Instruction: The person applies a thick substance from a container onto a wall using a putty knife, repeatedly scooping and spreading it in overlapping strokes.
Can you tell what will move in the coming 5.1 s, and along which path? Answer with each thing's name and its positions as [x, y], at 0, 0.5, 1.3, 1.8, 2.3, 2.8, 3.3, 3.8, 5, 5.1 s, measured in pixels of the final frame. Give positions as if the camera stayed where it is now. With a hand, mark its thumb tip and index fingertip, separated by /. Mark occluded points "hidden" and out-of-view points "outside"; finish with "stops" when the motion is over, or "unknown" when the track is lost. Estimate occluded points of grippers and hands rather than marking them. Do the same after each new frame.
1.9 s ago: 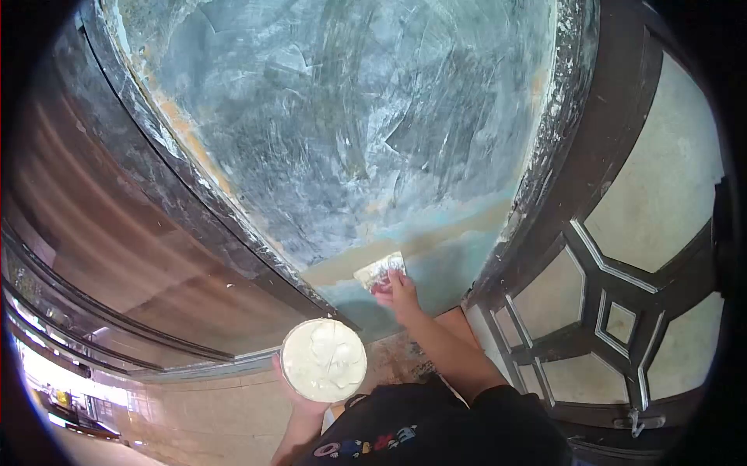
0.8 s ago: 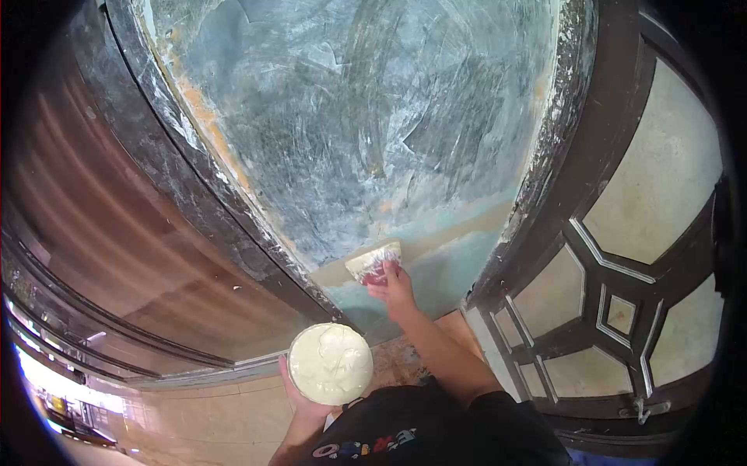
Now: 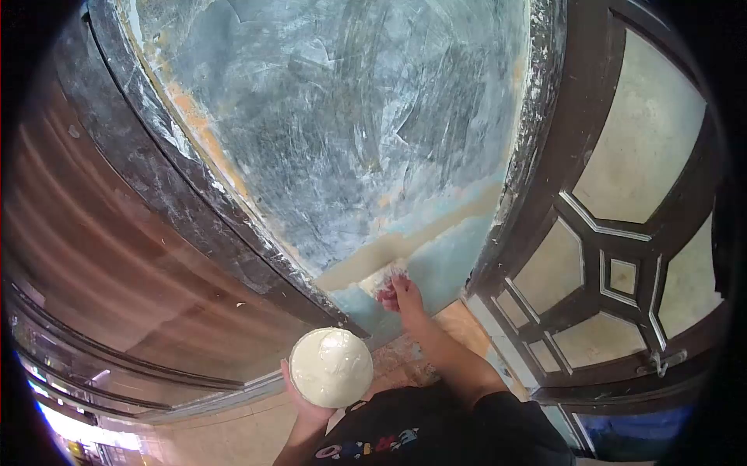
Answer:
round tub of cream putty: [331, 367] [329, 366] [342, 360] [386, 350] [397, 351] [376, 354] [360, 344] [333, 353] [349, 332] [350, 332]
red putty scraper: [385, 282] [389, 269] [403, 274] [395, 280] [381, 278] [396, 285] [390, 319] [370, 324] [393, 291] [398, 292]
left hand: [284, 368]/[316, 342] [282, 358]/[317, 337] [293, 354]/[327, 333] [336, 355]/[367, 327] [388, 376]/[361, 337] [326, 361]/[357, 331] [308, 346]/[346, 316] [305, 374]/[317, 329] [299, 339]/[331, 308] [301, 339]/[332, 309]
right hand: [393, 276]/[388, 283] [399, 265]/[393, 273] [412, 265]/[408, 274] [401, 274]/[395, 284] [391, 271]/[385, 279] [407, 286]/[407, 286] [384, 303]/[385, 296] [356, 311]/[355, 299] [419, 278]/[409, 272] [421, 283]/[409, 277]

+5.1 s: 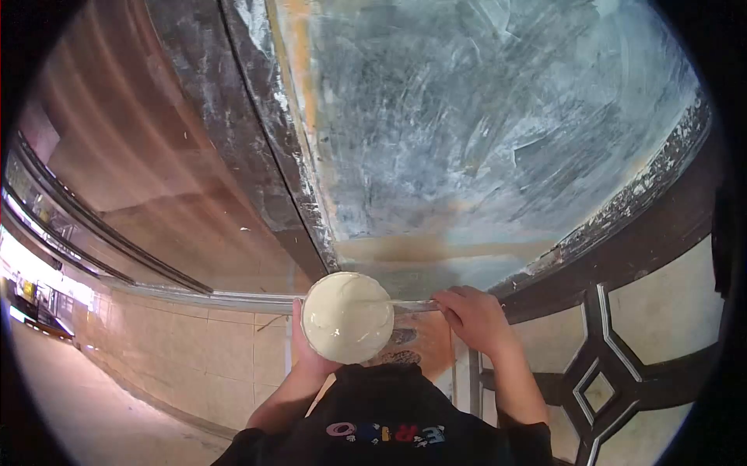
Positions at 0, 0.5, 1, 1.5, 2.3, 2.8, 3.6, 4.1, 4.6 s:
round tub of cream putty: [348, 317] [361, 322] [352, 322] [355, 326] [366, 336] [358, 341] [350, 341] stops
red putty scraper: [418, 305] [428, 305] [420, 277] [415, 267] [416, 271] [413, 277] [414, 277] [423, 283] [435, 280]
left hand: [295, 301]/[341, 284] [309, 300]/[354, 288] [365, 361]/[310, 300] [366, 361]/[314, 301] [359, 363]/[333, 317] [367, 370]/[317, 316] [366, 374]/[313, 308] [345, 363]/[310, 308] [355, 373]/[310, 317]
right hand: [445, 308]/[437, 297] [435, 304]/[440, 297] [430, 278]/[428, 274] [423, 270]/[418, 269] [425, 271]/[420, 273] [421, 276]/[418, 276] [422, 277]/[417, 279] [434, 282]/[427, 284] [449, 279]/[440, 280]

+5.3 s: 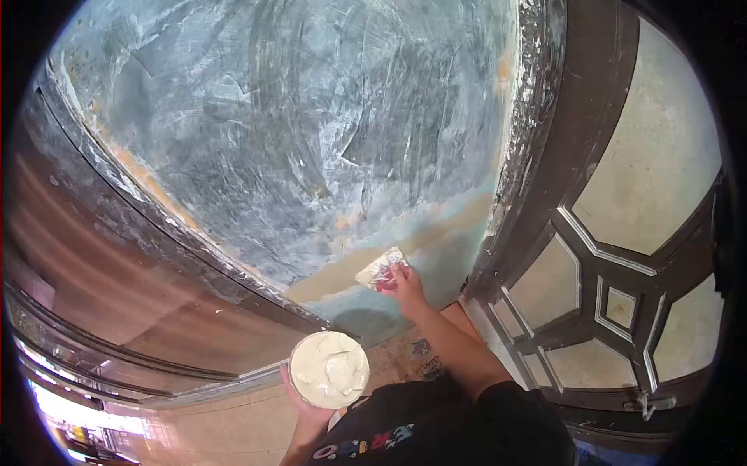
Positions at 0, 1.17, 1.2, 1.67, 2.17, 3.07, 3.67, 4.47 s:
round tub of cream putty: [329, 369] [365, 348] [367, 348] [404, 335] [427, 330] [418, 341] [344, 352] [295, 361]
red putty scraper: [383, 270] [434, 261] [435, 257] [437, 263] [479, 228] [415, 264] [443, 247] [272, 344]
left hand: [286, 390]/[310, 351] [350, 360]/[339, 327] [344, 356]/[343, 325] [424, 355]/[368, 324] [401, 333]/[406, 306] [414, 359]/[390, 324] [292, 354]/[327, 324] [245, 366]/[277, 334]
right hand: [394, 267]/[389, 269] [445, 253]/[438, 259] [445, 251]/[438, 256] [441, 261]/[447, 261] [480, 232]/[485, 233] [427, 260]/[433, 258] [454, 240]/[461, 232] [276, 323]/[266, 311]

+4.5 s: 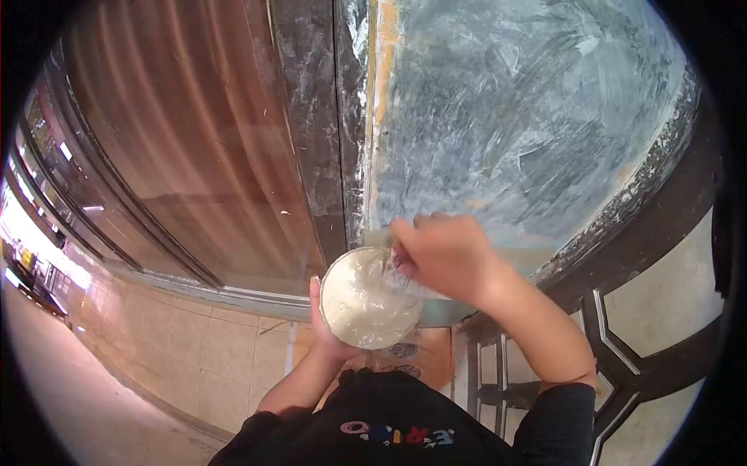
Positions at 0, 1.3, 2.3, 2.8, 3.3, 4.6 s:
round tub of cream putty: [370, 298] [397, 326] [368, 321] [376, 311] [367, 307] [379, 311]
red putty scraper: [394, 269] [439, 296] [438, 254] [435, 264] [443, 260] [442, 276]
left hand: [311, 280]/[364, 265] [346, 299]/[394, 291] [326, 302]/[362, 291] [339, 299]/[370, 282] [333, 278]/[369, 275] [346, 281]/[384, 282]
right hand: [411, 251]/[415, 235] [437, 297]/[446, 292] [448, 252]/[440, 251] [446, 261]/[437, 262] [456, 259]/[448, 260] [453, 272]/[444, 273]

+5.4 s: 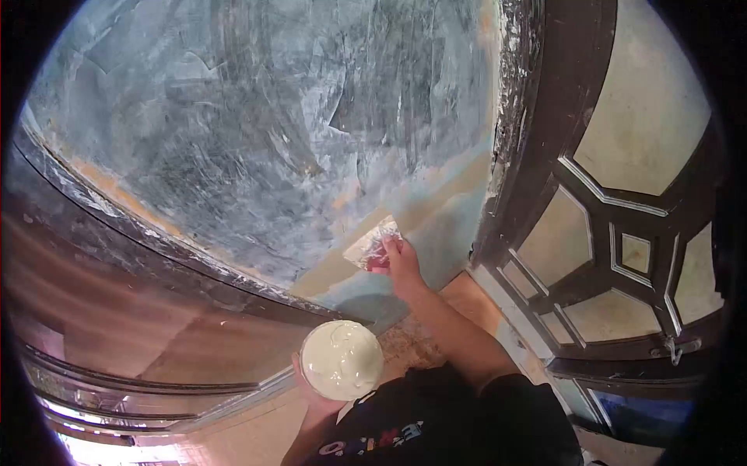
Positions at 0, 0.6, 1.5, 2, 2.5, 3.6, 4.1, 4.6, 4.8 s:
round tub of cream putty: [337, 362] [336, 364] [348, 356] [365, 346] [372, 340] [367, 344] [369, 344] stops
red putty scraper: [375, 246] [380, 273] [397, 259] [404, 266] [405, 267] [382, 242] [385, 242] [399, 232] [423, 250]
right hand: [387, 238]/[381, 241] [387, 263]/[382, 267] [403, 251]/[399, 254] [409, 261]/[405, 265] [409, 258]/[405, 262] [397, 232]/[390, 238] [405, 230]/[396, 238] [416, 224]/[409, 233] [432, 238]/[424, 248]

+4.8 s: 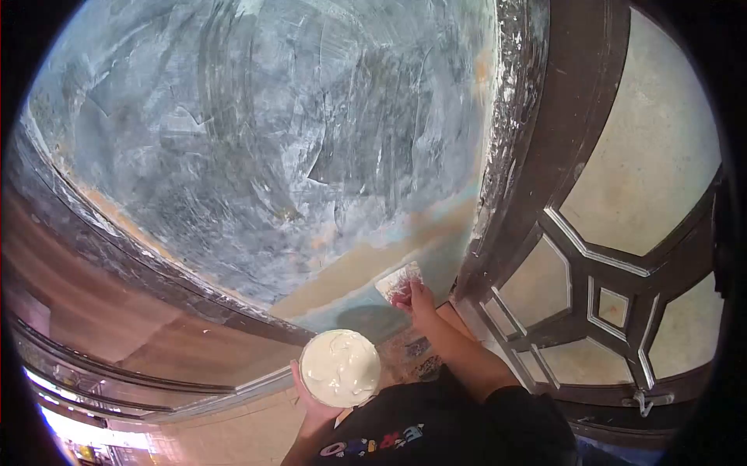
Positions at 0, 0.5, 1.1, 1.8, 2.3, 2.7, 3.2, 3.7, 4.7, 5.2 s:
round tub of cream putty: [340, 368] [352, 365] [368, 367] [367, 365] [375, 358] [395, 353] [396, 317] [366, 329] [306, 358] [304, 360]
red putty scraper: [400, 285] [414, 283] [409, 269] [358, 283] [412, 262] [464, 239] [464, 246] [403, 328] [263, 355] [281, 357]
left hand: [303, 373]/[316, 348] [305, 363]/[337, 338] [372, 383]/[343, 347] [378, 390]/[333, 348] [326, 359]/[356, 335] [356, 360]/[380, 334] [343, 340]/[369, 297] [308, 340]/[346, 298] [251, 361]/[277, 325] [253, 365]/[278, 331]
right hand: [410, 275]/[402, 284] [424, 277]/[419, 283] [410, 267]/[418, 264] [367, 280]/[379, 273] [418, 265]/[427, 259] [469, 238]/[474, 239] [473, 241]/[471, 235] [387, 322]/[382, 310] [253, 359]/[260, 342] [269, 347]/[276, 337]

